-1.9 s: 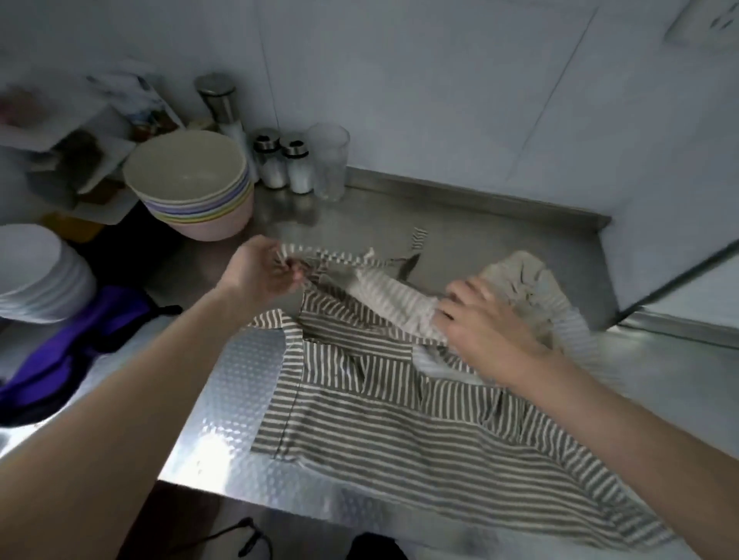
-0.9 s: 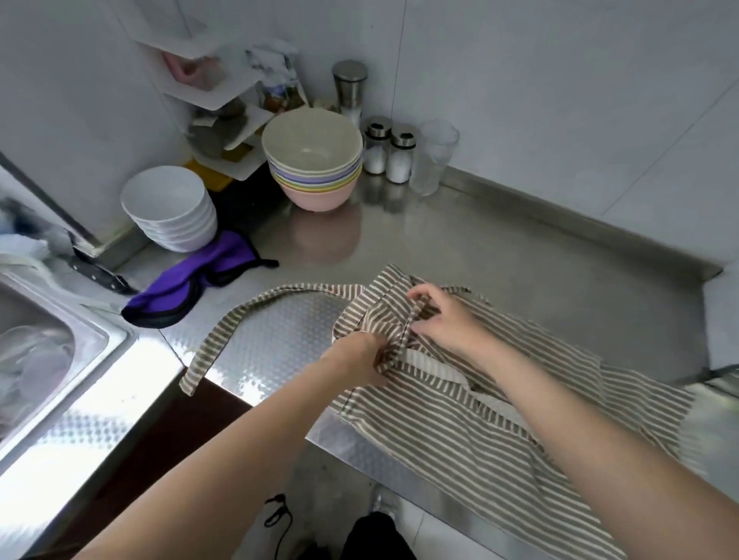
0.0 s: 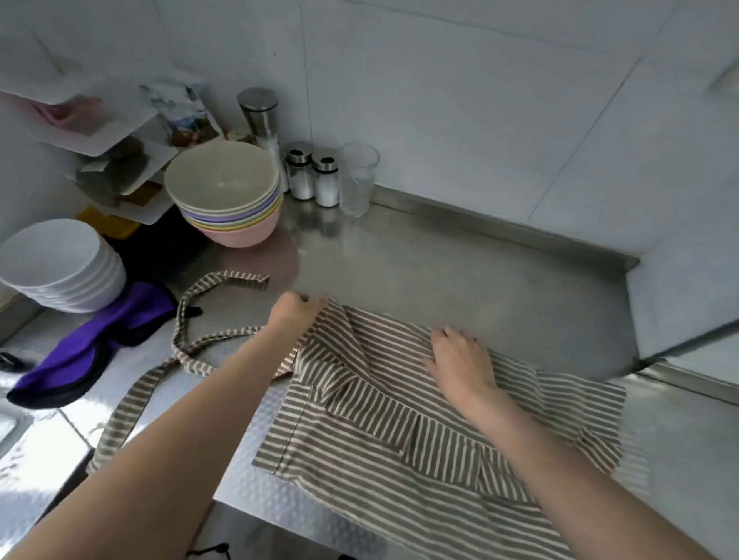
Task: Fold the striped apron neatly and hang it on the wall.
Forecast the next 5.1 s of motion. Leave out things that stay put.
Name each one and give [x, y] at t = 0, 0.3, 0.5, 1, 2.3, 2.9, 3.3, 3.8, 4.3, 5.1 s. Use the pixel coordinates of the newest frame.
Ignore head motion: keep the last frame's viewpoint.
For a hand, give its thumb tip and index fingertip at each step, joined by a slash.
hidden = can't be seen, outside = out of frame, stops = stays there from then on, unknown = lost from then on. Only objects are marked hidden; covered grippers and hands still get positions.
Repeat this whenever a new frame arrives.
brown and white striped apron: [445, 427] [442, 423] [438, 414] [421, 407] [453, 407] [441, 395] [431, 429] [440, 409] [438, 411] [445, 412]
left hand: [325, 296]/[308, 302] [326, 310]/[333, 313] [313, 309]/[322, 314] [316, 323]/[297, 291] [318, 401]/[339, 351] [310, 370]/[318, 354] [360, 390]/[370, 346] [356, 371]/[357, 358] [386, 372]/[381, 347] [411, 399]/[444, 330]
right hand: [424, 349]/[434, 328] [423, 340]/[428, 337] [437, 324]/[440, 325] [379, 316]/[389, 300] [378, 401]/[361, 386] [374, 382]/[362, 358] [392, 381]/[394, 365] [499, 387]/[489, 382] [492, 437]/[488, 445] [447, 379]/[483, 336]

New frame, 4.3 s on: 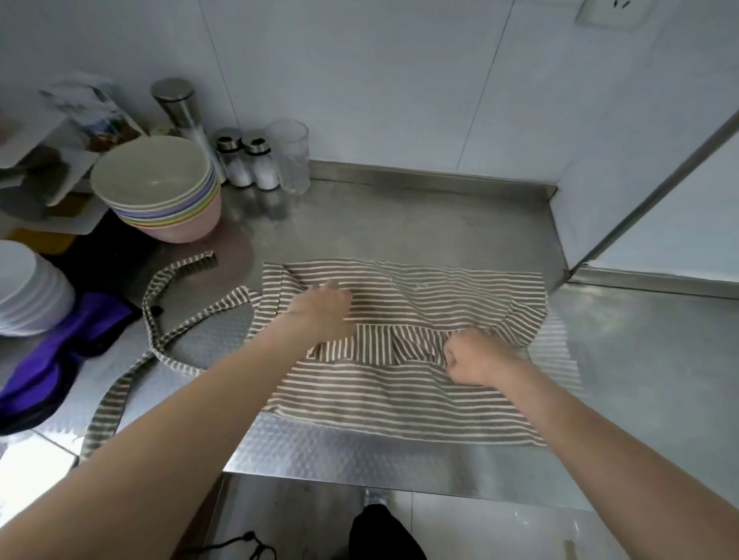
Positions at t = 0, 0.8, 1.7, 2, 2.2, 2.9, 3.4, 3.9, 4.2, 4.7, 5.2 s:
brown and white striped apron: [404, 346] [412, 348] [406, 342] [406, 311] [396, 334] [395, 332] [395, 319] [417, 323] [416, 326] [388, 363] [417, 327]
left hand: [351, 323]/[344, 304] [380, 344]/[399, 279] [324, 288]/[330, 254] [307, 251]/[310, 244] [289, 314]/[287, 319] [282, 334]/[293, 318] [280, 358]/[291, 336] [254, 332]/[257, 326] [248, 290]/[265, 273] [280, 335]/[264, 346] [340, 271]/[323, 264]
right hand: [453, 356]/[452, 364] [408, 319]/[433, 276] [397, 300]/[390, 259] [416, 249]/[411, 237] [431, 333]/[413, 311] [387, 376]/[395, 362] [296, 352]/[262, 314] [312, 371]/[272, 335] [316, 373]/[275, 346] [297, 292]/[303, 281] [366, 212]/[376, 204]

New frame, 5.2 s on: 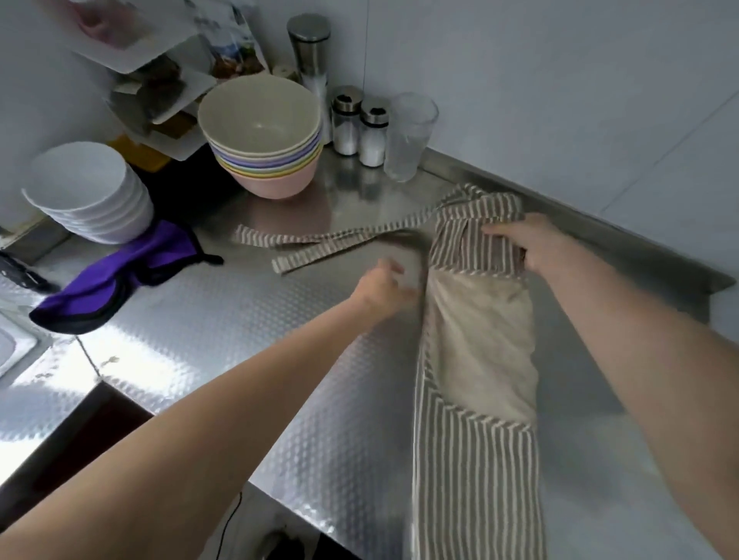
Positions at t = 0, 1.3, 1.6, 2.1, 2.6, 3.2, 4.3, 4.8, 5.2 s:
brown and white striped apron: [477, 387] [448, 408] [446, 411] [454, 394] [457, 371] [459, 365] [439, 386] [440, 384] [442, 375]
left hand: [414, 290]/[397, 273] [351, 460]/[353, 461] [347, 519]/[391, 492] [371, 520]/[376, 470] [378, 440]/[368, 440] [419, 512]/[449, 475] [363, 422]/[353, 419] [404, 473]/[444, 429] [381, 439]/[393, 405]
right hand: [469, 232]/[483, 224] [465, 532]/[435, 487] outside/[433, 498] [465, 501]/[464, 552] [489, 450]/[488, 472] [493, 453]/[504, 455] [485, 452]/[482, 457] [459, 473]/[478, 421] [446, 485]/[453, 430]

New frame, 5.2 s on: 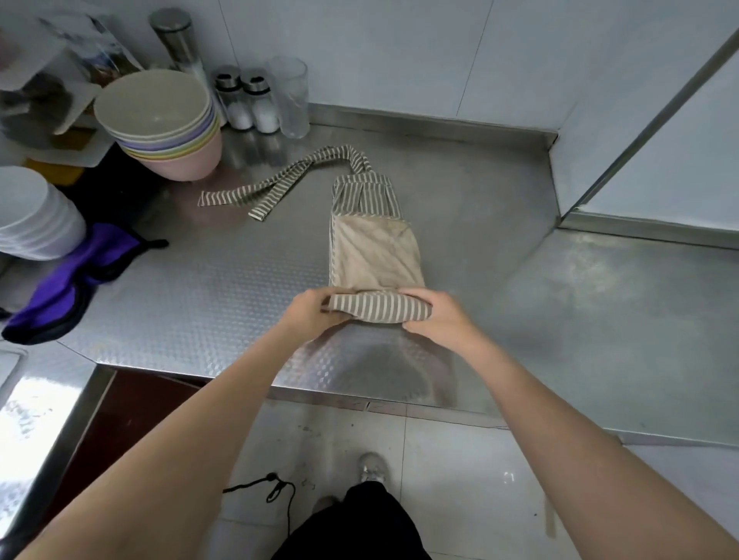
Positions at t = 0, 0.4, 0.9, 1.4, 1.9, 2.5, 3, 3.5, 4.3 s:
brown and white striped apron: [374, 254] [377, 286] [377, 279] [378, 278] [370, 311] [375, 305] [364, 317] [364, 309] [370, 306]
left hand: [347, 315]/[349, 293] [339, 309]/[328, 329] [370, 334]/[368, 319] [363, 342]/[377, 288] [345, 328]/[332, 324] [364, 340]/[369, 281] [350, 334]/[351, 305] [342, 302]/[340, 281] [362, 321]/[348, 283]
right hand: [403, 327]/[397, 293] [415, 285]/[419, 311] [418, 284]/[423, 301] [389, 340]/[389, 282] [391, 325]/[404, 321] [395, 310]/[391, 285] [385, 341]/[382, 312] [371, 296]/[370, 277] [325, 256]/[349, 258]

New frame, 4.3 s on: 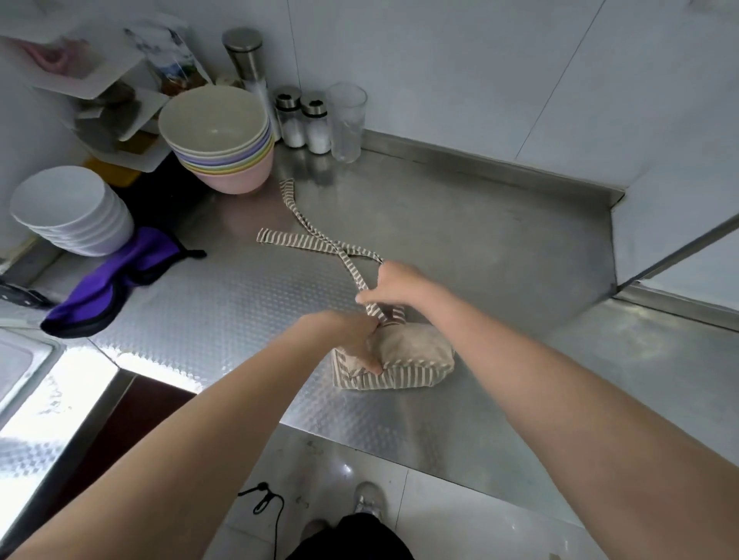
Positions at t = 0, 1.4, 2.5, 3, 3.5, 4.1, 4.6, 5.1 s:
brown and white striped apron: [395, 356] [411, 340] [427, 373] [445, 351] [431, 355] [402, 375] [368, 210] [414, 330]
left hand: [384, 371]/[375, 324] [398, 340]/[388, 349] [416, 363]/[410, 341] [423, 348]/[426, 314] [417, 352]/[434, 315] [385, 359]/[405, 323] [351, 229]/[344, 208] [404, 303]/[396, 264]
right hand: [356, 296]/[381, 302] [464, 353]/[467, 356] [419, 318]/[427, 322] [423, 283]/[436, 294] [416, 310]/[425, 289] [431, 245]/[423, 241] [563, 214]/[565, 197] [419, 264]/[401, 266]

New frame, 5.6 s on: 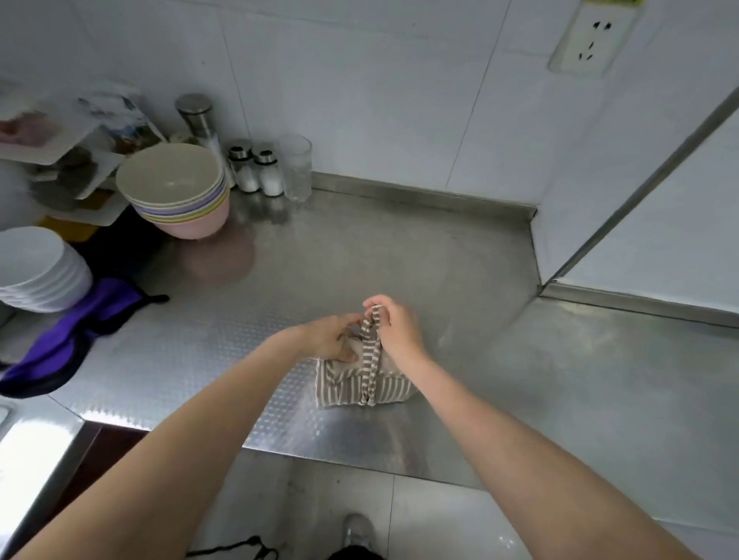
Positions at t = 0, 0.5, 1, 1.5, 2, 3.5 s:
brown and white striped apron: [365, 372] [357, 375] [357, 363] [353, 354] [355, 363] [347, 366]
left hand: [351, 357]/[366, 322] [341, 357]/[349, 332] [345, 310]/[349, 313] [328, 306]/[339, 301] [357, 315]/[367, 320] [351, 318]/[351, 319]
right hand: [385, 314]/[367, 307] [366, 308]/[356, 296] [362, 292]/[357, 283] [332, 304]/[336, 303] [354, 313]/[354, 318] [359, 288]/[360, 299]

